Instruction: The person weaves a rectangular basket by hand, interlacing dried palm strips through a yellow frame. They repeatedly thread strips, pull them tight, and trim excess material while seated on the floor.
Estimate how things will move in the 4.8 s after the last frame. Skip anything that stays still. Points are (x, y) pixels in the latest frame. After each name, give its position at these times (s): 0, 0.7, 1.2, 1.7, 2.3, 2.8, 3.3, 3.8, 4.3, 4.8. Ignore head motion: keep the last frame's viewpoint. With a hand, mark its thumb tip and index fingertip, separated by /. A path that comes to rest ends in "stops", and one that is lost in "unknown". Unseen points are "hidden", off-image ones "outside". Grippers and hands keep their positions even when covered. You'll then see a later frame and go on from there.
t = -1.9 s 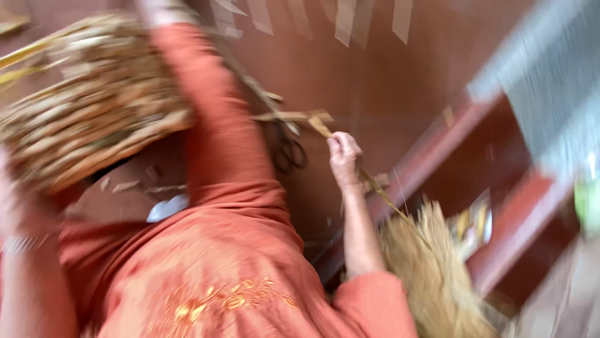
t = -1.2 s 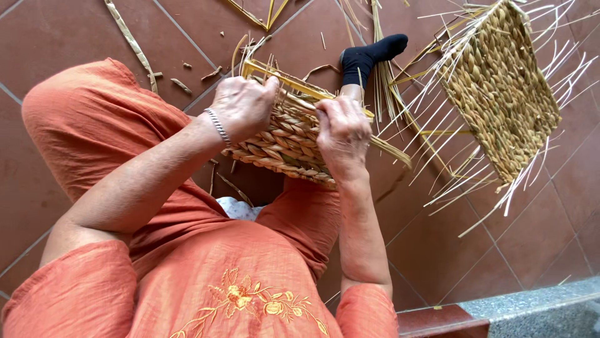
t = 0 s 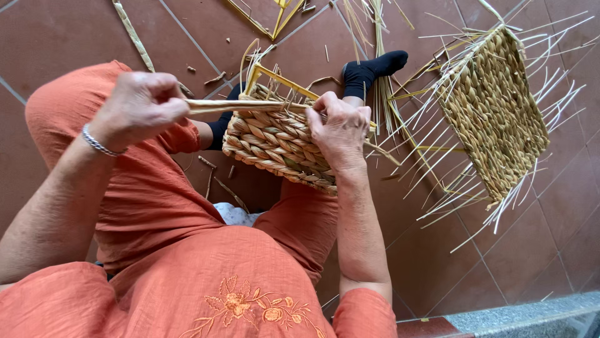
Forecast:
rectangular woven basket with yellow frame: (291, 131) (291, 127) (286, 130) (285, 127) (287, 126) (280, 120) (284, 121) (289, 117) (285, 120) (290, 121)
long tan dried palm strip: (239, 106) (191, 102) (210, 160) (232, 157) (87, 122) (63, 125) (79, 127) (112, 122) (79, 128) (104, 132)
left hand: (178, 100)/(177, 106) (269, 160)/(280, 110) (232, 87)/(241, 78) (263, 92)/(261, 80) (229, 84)/(229, 75) (219, 105)/(229, 74) (211, 56)/(219, 56) (238, 68)/(249, 64) (243, 68)/(251, 60) (238, 73)/(243, 70)
right hand: (304, 107)/(319, 110) (254, 168)/(258, 157) (280, 107)/(273, 87) (278, 91)/(278, 85) (264, 92)/(268, 92) (284, 83)/(289, 82) (257, 86)/(257, 70) (246, 74)/(253, 61) (221, 88)/(237, 77) (336, 101)/(344, 100)

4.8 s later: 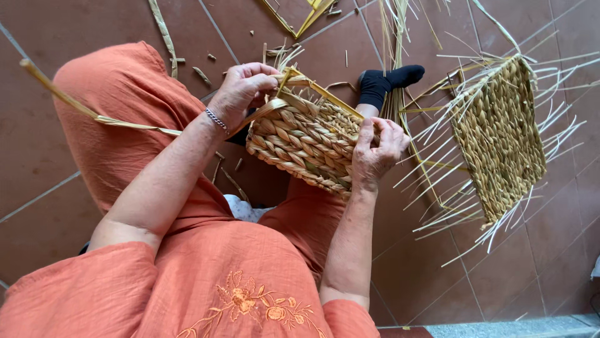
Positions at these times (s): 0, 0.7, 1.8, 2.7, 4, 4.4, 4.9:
rectangular woven basket with yellow frame: (317, 133) (316, 132) (324, 133) (282, 120) (287, 115) (296, 108) (288, 85)
long tan dried palm strip: (129, 125) (127, 119) (270, 101) (290, 91) (241, 117) (266, 108) (254, 91)
pale tapered dried palm strip: (165, 33) (165, 33) (165, 33) (165, 33) (165, 33) (165, 33) outside
left hand: (272, 80)/(276, 77) (210, 60)/(200, 42) (219, 97)/(217, 86) (292, 143)/(298, 137) (303, 132)/(307, 128) (178, 35)/(179, 40) (181, 20)/(161, 19)
right hand: (366, 120)/(373, 120) (290, 97)/(290, 86) (331, 111)/(348, 114) (357, 154)/(360, 146) (360, 144)/(364, 141) (367, 137)/(369, 134) (369, 119)/(370, 117)

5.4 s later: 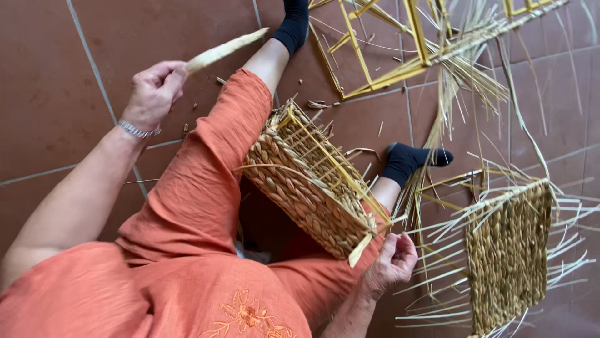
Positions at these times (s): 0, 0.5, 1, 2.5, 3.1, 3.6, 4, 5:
rectangular woven basket with yellow frame: (314, 178) (314, 178) (314, 178) (314, 178) (314, 178) (299, 201) (298, 200) (294, 195)
pale tapered dried palm strip: (223, 50) (277, 235) (250, 244) outside (344, 283) (317, 238) (278, 211) (273, 202)
left hand: (185, 71)/(191, 70) (191, 209)/(201, 200) (339, 304)/(333, 291) outside/(349, 318) (315, 281)/(329, 273) (304, 230)/(305, 227) (350, 261)/(353, 255) (343, 245)/(353, 229)
right hand: (391, 235)/(400, 232) (356, 258)/(353, 235) (357, 302)/(347, 284) (380, 328)/(386, 321) (381, 293)/(375, 281) (356, 254)/(364, 251) (357, 270)/(363, 272) (357, 261)/(361, 255)

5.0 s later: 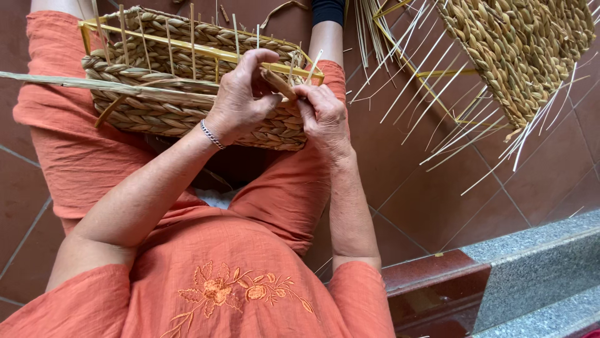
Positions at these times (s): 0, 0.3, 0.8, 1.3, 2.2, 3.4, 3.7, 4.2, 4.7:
long tan dried palm strip: (141, 87) (141, 87) (145, 94) (144, 92) (148, 63) (140, 93) (181, 96) (136, 92) (151, 131)
pale tapered dried palm strip: (141, 91) (140, 93) (131, 104) (134, 100) (172, 43) (118, 78) (33, 132) (106, 101) (103, 106)
left hand: (274, 93)/(271, 67) (288, 86)/(283, 82) (268, 115)/(284, 98) (240, 84)/(225, 84) (249, 121)/(259, 111) (212, 92)/(210, 90) (176, 101)/(169, 101) (237, 98)/(242, 83) (253, 88)/(248, 85)
right hand: (300, 99)/(296, 88) (304, 96)/(300, 88) (294, 89)/(290, 87) (289, 86)/(299, 72) (285, 96)/(282, 85) (271, 85)/(276, 86) (270, 83)/(277, 77) (274, 103)/(261, 92) (274, 91)/(273, 84)

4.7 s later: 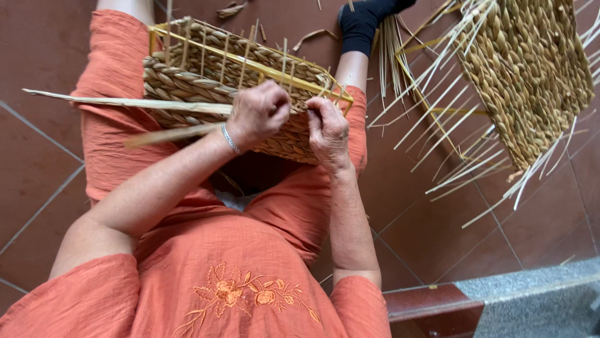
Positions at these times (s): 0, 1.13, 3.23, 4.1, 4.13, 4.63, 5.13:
rectangular woven basket with yellow frame: (244, 89) (241, 89) (285, 146) (256, 125) (256, 125) (256, 125) (244, 112)
long tan dried palm strip: (192, 131) hidden (218, 170) stops
pale tapered dried palm strip: (155, 104) (154, 115) (263, 112) (180, 130) stops
long dried palm strip with curled tip: hidden hidden (349, 314) (311, 203) (311, 203) (193, 175) (111, 77)
short brown palm strip: hidden hidden (363, 285) (342, 183) (343, 184) (374, 168) hidden
left hand: (289, 105)/(284, 102) (289, 112)/(275, 105) (251, 121)/(262, 120) (282, 149)/(284, 149) (277, 144)/(279, 145) (7, 78)/(24, 64) (85, 81)/(78, 63)
right hand: (308, 110)/(308, 104) (291, 107)/(295, 104) (362, 290)/(362, 285) (340, 194)/(341, 187) (340, 195)/(343, 188) (357, 194)/(367, 186) (296, 121)/(303, 106)

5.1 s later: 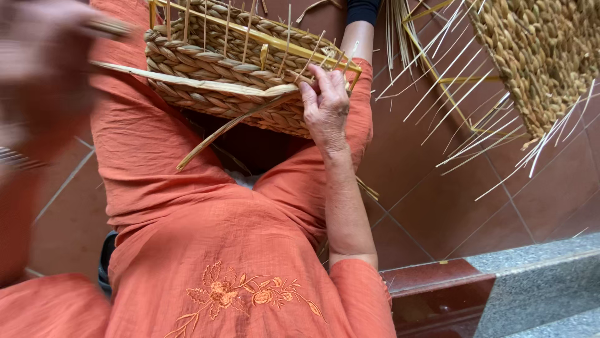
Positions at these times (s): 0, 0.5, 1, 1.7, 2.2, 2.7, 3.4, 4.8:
rectangular woven basket with yellow frame: (248, 68) (245, 36) (248, 45) (245, 41) (245, 39) (244, 43) (248, 42) (246, 37)
long tan dried palm strip: (230, 125) (230, 125) (208, 110) (176, 88) hidden hidden hidden hidden
pale tapered dried palm strip: (183, 81) (157, 62) (165, 72) (169, 73) (218, 37) (208, 68) (215, 34) (177, 46)
long dried palm strip with curled tip: (111, 28) (147, 45) (156, 63) (154, 50) (146, 50) (130, 78) (127, 76) (157, 80)
left hand: (85, 32)/(76, 10) (290, 69)/(286, 63) (289, 75)/(285, 72) (247, 92)/(246, 83) (279, 111)/(287, 96) (288, 57)/(280, 45) (281, 76)/(279, 72) (157, 46)/(137, 46)
right hand: (302, 82)/(309, 65) (302, 81)/(304, 77) (303, 73)/(308, 70) (299, 65)/(291, 54) (296, 65)/(296, 54) (300, 68)/(298, 62) (301, 59)/(298, 56) (284, 52)/(296, 47)

